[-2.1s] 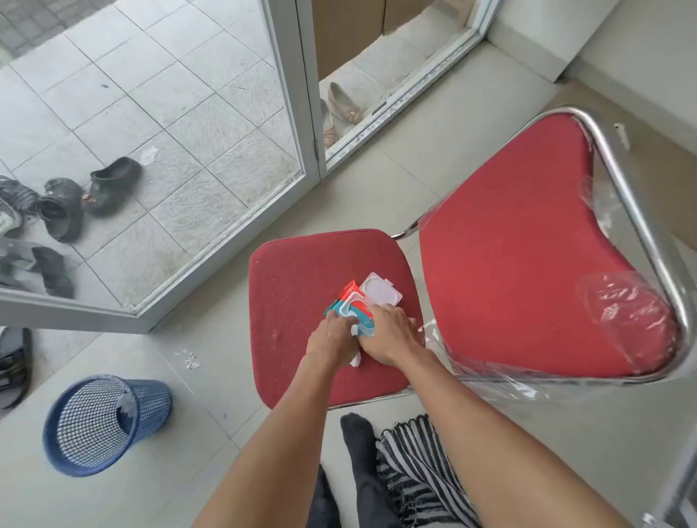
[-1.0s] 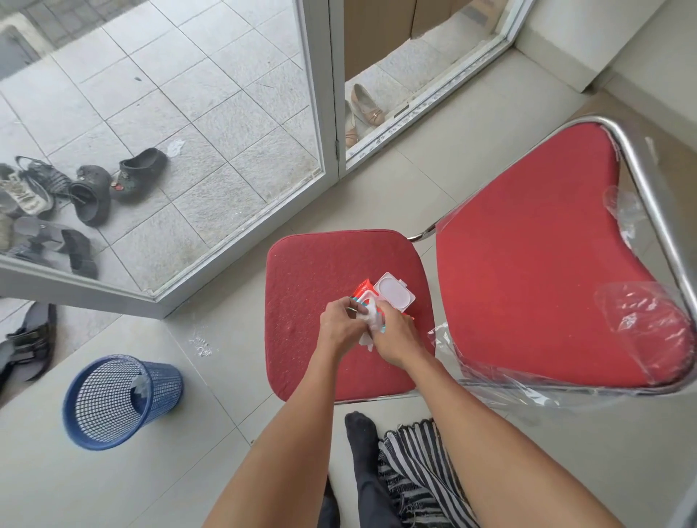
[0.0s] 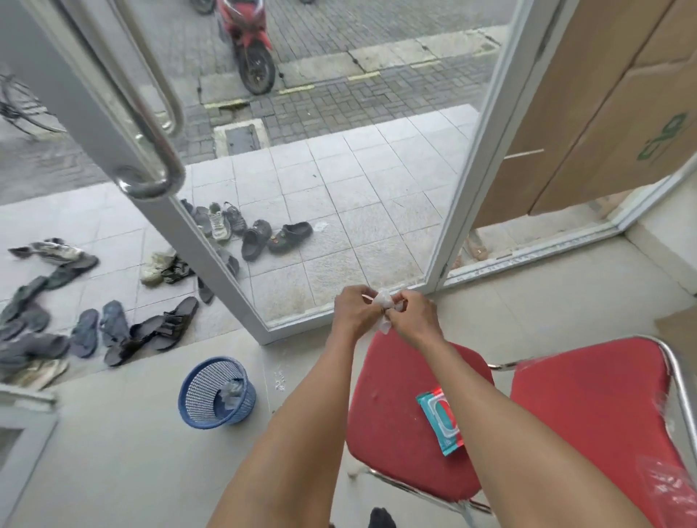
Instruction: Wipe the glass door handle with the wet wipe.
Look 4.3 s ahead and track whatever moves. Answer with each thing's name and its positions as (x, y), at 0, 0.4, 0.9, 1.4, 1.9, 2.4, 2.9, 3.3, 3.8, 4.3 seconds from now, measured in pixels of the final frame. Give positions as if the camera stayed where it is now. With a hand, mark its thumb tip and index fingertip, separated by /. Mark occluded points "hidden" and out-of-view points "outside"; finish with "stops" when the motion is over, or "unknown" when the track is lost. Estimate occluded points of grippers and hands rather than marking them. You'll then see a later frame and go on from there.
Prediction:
white wet wipe: (384, 306) (292, 234) (159, 158) outside outside outside outside outside outside outside
left hand: (381, 308)/(382, 302) (295, 230)/(289, 229) (164, 146)/(151, 144) outside outside outside outside outside outside outside
right hand: (388, 310)/(388, 309) (302, 237)/(298, 235) (167, 157)/(171, 151) outside outside outside outside outside outside outside

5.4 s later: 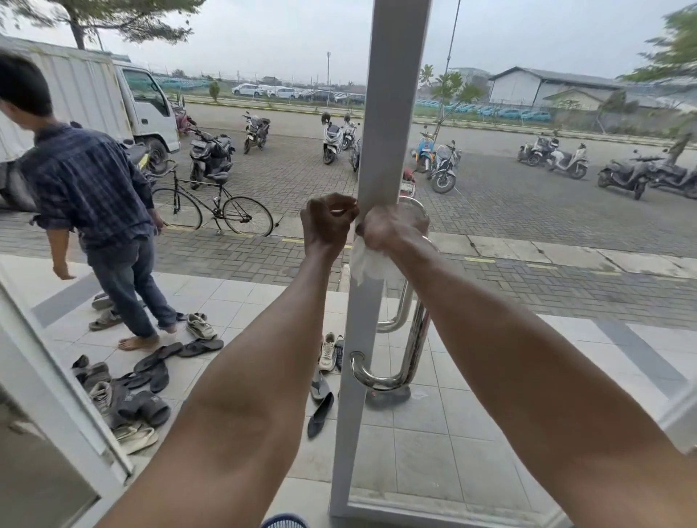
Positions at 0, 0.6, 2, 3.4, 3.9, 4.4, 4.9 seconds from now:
white wet wipe: (371, 261) (374, 265) hidden (392, 267) (395, 273) (401, 268) (400, 266)
left hand: (356, 212)/(354, 203) (354, 221)/(356, 206) (368, 239)/(381, 218) (365, 247)/(382, 214) stops
right hand: (365, 231)/(374, 235) (365, 237)/(370, 241) (382, 239)/(380, 241) (410, 238)/(407, 228) (400, 247)/(418, 234) (407, 252)/(414, 238) (398, 246)/(410, 229)

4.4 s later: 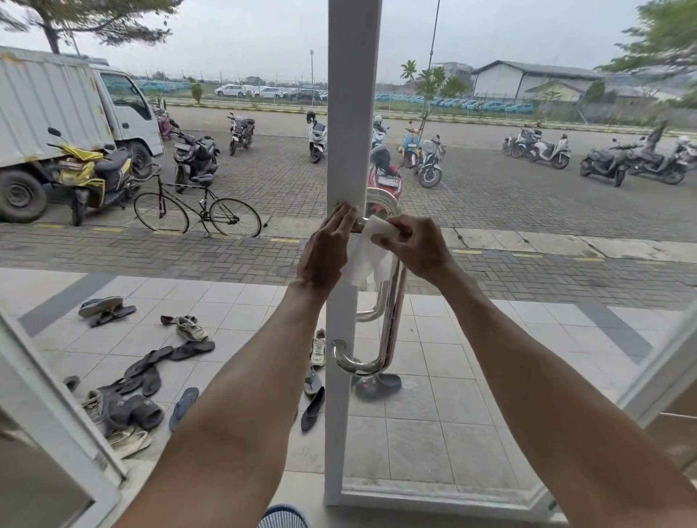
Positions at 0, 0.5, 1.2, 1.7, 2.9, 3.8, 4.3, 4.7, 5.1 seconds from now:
white wet wipe: (369, 255) (368, 253) (374, 251) (374, 258) (379, 271) (381, 309) hidden hidden hidden
left hand: (339, 239)/(353, 205) (338, 235)/(353, 209) (337, 238)/(351, 209) (337, 235)/(351, 208) (352, 257)/(376, 218) (360, 295)/(393, 258) (382, 311)/(391, 279) (390, 319)/(392, 293) (383, 340)/(389, 311)
right hand: (374, 239)/(381, 226) (365, 234)/(376, 218) (383, 243)/(400, 236) (385, 242)/(400, 241) (387, 254)/(407, 256) (385, 296)/(395, 299) (388, 292)/(388, 284) (394, 293)/(393, 303) (388, 315)/(391, 318)

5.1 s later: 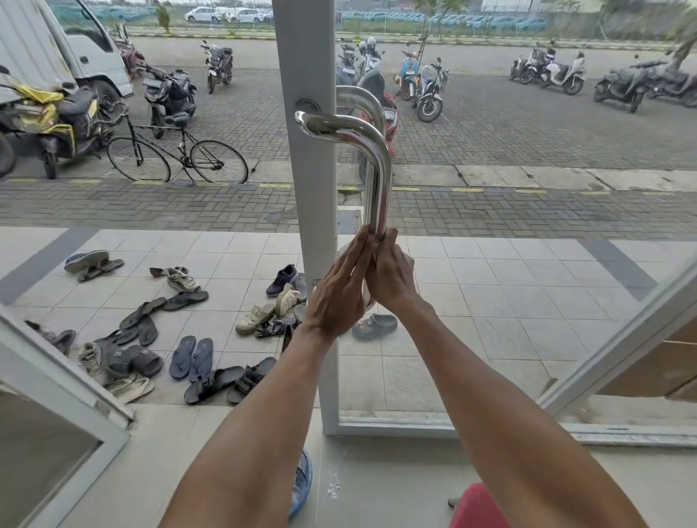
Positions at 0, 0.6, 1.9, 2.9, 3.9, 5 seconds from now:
left hand: (361, 273)/(369, 238) (361, 292)/(360, 250) (366, 317)/(347, 273) (373, 293)/(365, 271) (336, 311)/(343, 297) (348, 316)/(343, 297)
right hand: (368, 245)/(371, 246) (365, 255)/(355, 262) (359, 278)/(369, 288) (363, 270)/(371, 280) (345, 298)/(337, 300) (352, 293)/(361, 300)

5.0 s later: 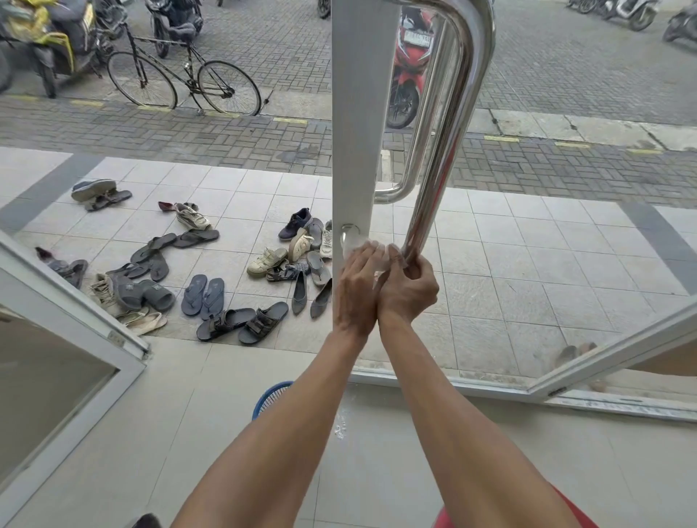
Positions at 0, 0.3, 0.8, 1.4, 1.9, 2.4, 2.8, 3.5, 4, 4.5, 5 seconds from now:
white wet wipe: (377, 261) (370, 256) (371, 256) (383, 254) (357, 238) (358, 236) (364, 243) (357, 232) (362, 236) (362, 235) (351, 235)
left hand: (385, 270)/(380, 248) (366, 268)/(374, 293) (402, 278)/(411, 278) (396, 259)/(394, 263) (359, 248)/(358, 249) (349, 225)/(332, 234) (361, 235)/(340, 229) (347, 225)/(352, 241) (359, 223)/(343, 229) (357, 230)/(341, 233) (345, 237)/(358, 244)
right hand: (392, 244)/(402, 253) (387, 242)/(393, 258) (389, 249)/(400, 253) (411, 242)/(452, 233) (410, 220)/(415, 225) (406, 219)/(415, 226) stops

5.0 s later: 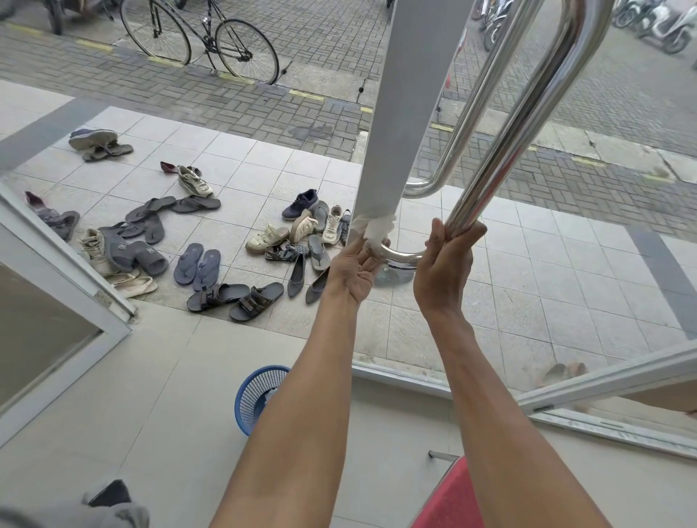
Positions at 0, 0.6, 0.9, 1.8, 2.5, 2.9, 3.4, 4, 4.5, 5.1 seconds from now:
white wet wipe: (372, 229) (381, 239) (380, 230) (372, 239) (374, 241) (398, 250) (398, 257) (383, 248) (369, 241) (370, 245)
left hand: (366, 230)/(379, 239) (380, 231)/(378, 243) (380, 214)/(349, 221) (379, 245)/(377, 247) (385, 239)/(378, 246) (401, 246)/(393, 256) (420, 255)/(408, 266) (409, 242)/(378, 253) (387, 234)/(357, 247) (391, 237)/(355, 255)

